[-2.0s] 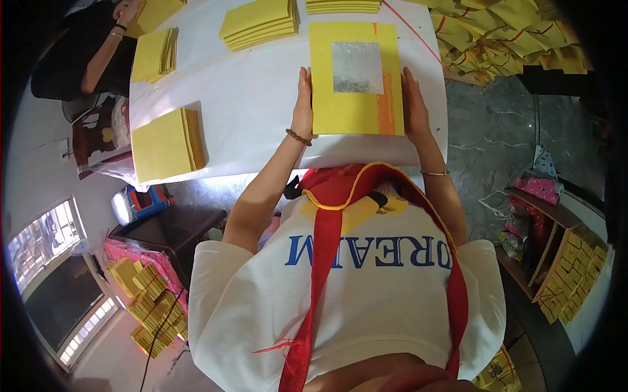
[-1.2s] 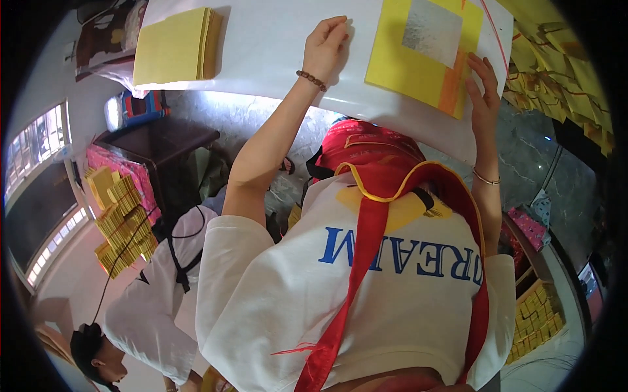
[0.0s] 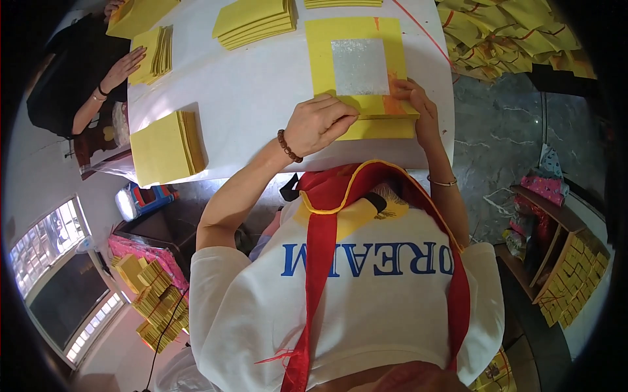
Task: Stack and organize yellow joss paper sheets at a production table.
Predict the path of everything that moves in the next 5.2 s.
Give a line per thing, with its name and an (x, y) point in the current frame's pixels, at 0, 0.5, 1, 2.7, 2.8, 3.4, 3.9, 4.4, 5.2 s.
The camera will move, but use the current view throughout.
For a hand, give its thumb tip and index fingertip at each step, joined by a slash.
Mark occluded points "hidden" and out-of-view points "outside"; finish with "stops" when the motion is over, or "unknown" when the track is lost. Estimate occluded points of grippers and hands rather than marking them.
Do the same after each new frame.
yellow joss paper sheaf with silver foil: (359, 74) (359, 71) (359, 70) (357, 80) (357, 81) (353, 82) (356, 81) (358, 77) (260, 12)
left hand: (350, 118)/(353, 115) (350, 115)/(350, 111) (349, 119)/(351, 107) (326, 88)/(313, 74) (325, 86)/(308, 69) (377, 136)/(376, 98) (351, 105)/(342, 67) (364, 101)/(368, 91) (263, 33)/(266, 12)
right hand: (413, 92)/(394, 96) (414, 90)/(395, 96) (396, 107)/(393, 94) (387, 95)/(392, 78) (388, 95)/(393, 78) (377, 91)/(380, 61) (353, 107)/(345, 77) (421, 55)/(413, 34) (425, 118)/(427, 107)

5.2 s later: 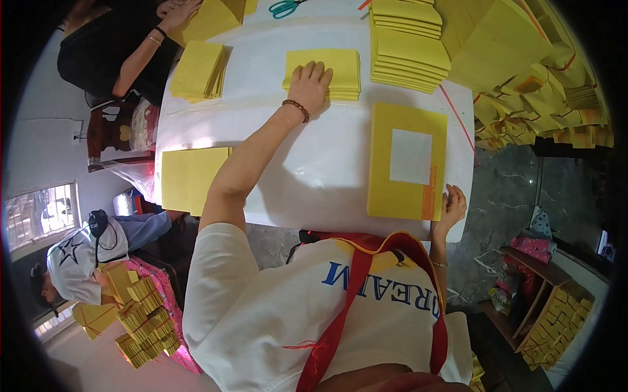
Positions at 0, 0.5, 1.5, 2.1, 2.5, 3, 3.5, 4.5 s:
left hand: (322, 90)/(329, 70) (324, 96)/(329, 67) (397, 197)/(394, 190) (393, 188)/(390, 187) (391, 182)/(387, 183) (392, 180)/(387, 180) (371, 183)/(389, 172) (377, 161)/(364, 164)
right hand: (445, 196)/(448, 187) (446, 193)/(449, 185) (451, 178)/(433, 178) (449, 177)/(432, 170) (448, 177)/(434, 171) (439, 181)/(434, 171) (433, 188)/(436, 178) (430, 179)/(437, 164)

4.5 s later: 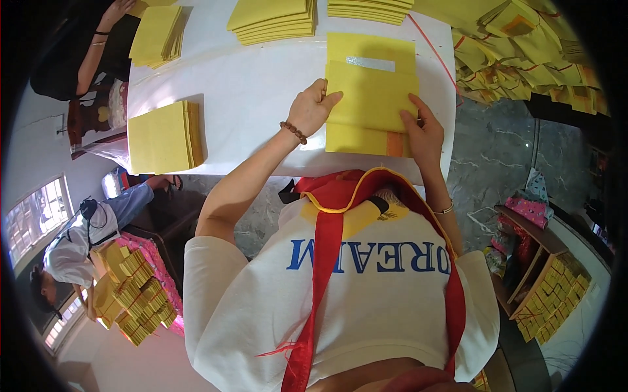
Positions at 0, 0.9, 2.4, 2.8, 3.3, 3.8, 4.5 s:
yellow joss paper sheaf with silver foil: (370, 97) (370, 98) (274, 4) (275, 9) (276, 4) (276, 4) (269, 9)
left hand: (339, 95)/(326, 100) (378, 122)/(379, 88) (268, 24)/(276, 9) (288, 37)/(274, 12) (289, 24)/(285, 3) (288, 22)/(285, 1) (356, 150)/(365, 130)
right hand: (403, 114)/(410, 98) (387, 110)/(397, 86) (427, 125)/(428, 118) (424, 123)/(426, 117) (432, 125)/(431, 117) (434, 119)/(433, 111) (415, 110)/(417, 98)

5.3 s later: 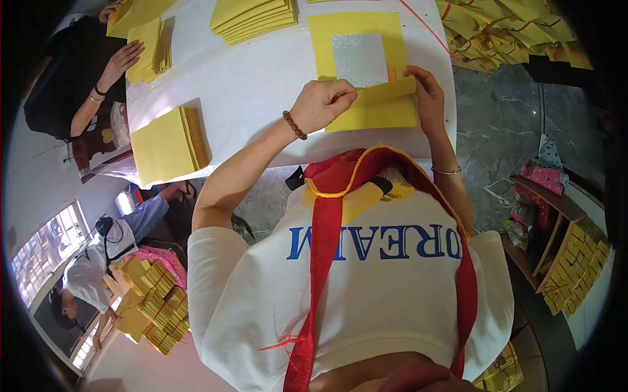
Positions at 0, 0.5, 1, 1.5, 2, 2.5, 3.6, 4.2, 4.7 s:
yellow joss paper sheaf with silver foil: (360, 64) (361, 63) (361, 64) (362, 67) (363, 83) (365, 84) (361, 81) (369, 81) outside
left hand: (352, 97)/(350, 98) (350, 97)/(350, 98) (350, 97)/(350, 98) (331, 102)/(344, 82) (324, 119)/(329, 106) (329, 89)/(326, 87) (385, 115)/(391, 84) (357, 108)/(371, 79) outside
right hand: (411, 76)/(406, 67) (414, 76)/(407, 68) (417, 74)/(408, 67) (405, 96)/(402, 84) (407, 121)/(404, 112) (400, 94)/(401, 80) (363, 93)/(365, 59) (393, 75)/(391, 48) (435, 88)/(433, 80)

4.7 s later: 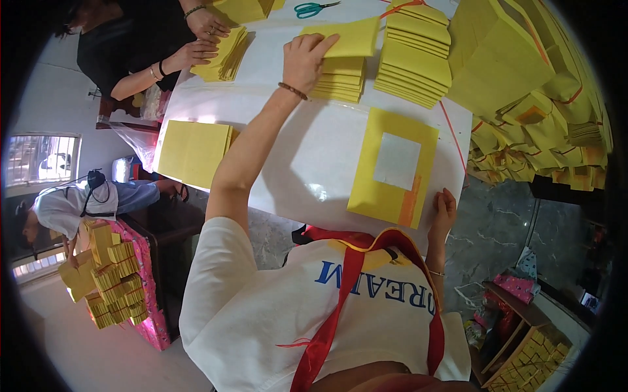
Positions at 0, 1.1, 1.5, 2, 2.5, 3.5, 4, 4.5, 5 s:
yellow joss paper sheaf with silver foil: (341, 38) (334, 67) hidden hidden hidden hidden hidden hidden hidden
stack of folded yellow joss paper: (334, 75) (331, 75) (320, 67) (316, 75) (317, 60) (326, 53) (331, 57) (325, 60) (322, 63)
left hand: (324, 60)/(340, 43) (316, 67)/(310, 75) (302, 75)/(292, 56) (302, 98)/(294, 72) (259, 57)/(270, 55) (298, 59)/(291, 38) (302, 51)/(296, 40) (301, 52)/(289, 49) (300, 52)/(288, 56)
right hand: (442, 197)/(443, 189) (352, 79)/(362, 72) (346, 77)/(350, 61) (336, 94)/(342, 67) (345, 66)/(339, 68) (366, 64)/(341, 68) (367, 69)/(344, 72) (362, 72)/(343, 75) (360, 74)/(341, 77)

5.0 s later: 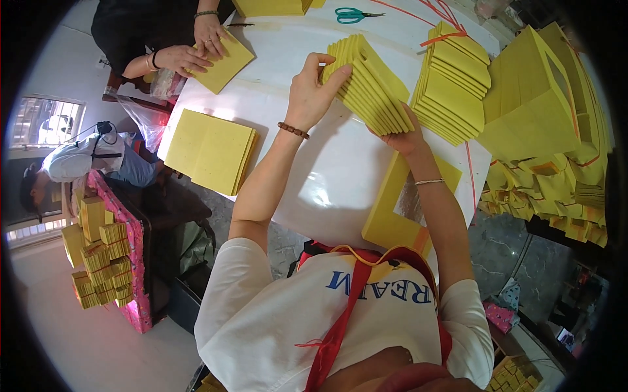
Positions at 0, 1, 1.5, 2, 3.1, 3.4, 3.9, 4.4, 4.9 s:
stack of folded yellow joss paper: (368, 84) (377, 84) (374, 83) (371, 85) (369, 78) (375, 77) (377, 77) (379, 91) (379, 91)
left hand: (349, 69)/(331, 66) (348, 73)/(340, 55) (354, 72)/(341, 59) (356, 69)/(333, 63) (343, 69)/(346, 74) (351, 68)/(351, 72) (358, 58)/(353, 70) (388, 217)/(398, 204) (379, 244)/(393, 230)
right hand: (398, 99)/(378, 98) (403, 98)/(380, 95) (401, 98)/(379, 95) (398, 101)/(377, 98) (396, 76)/(386, 74) (412, 123)/(406, 111) (461, 209)/(463, 199) (424, 225)/(429, 217) (438, 227)/(438, 213)

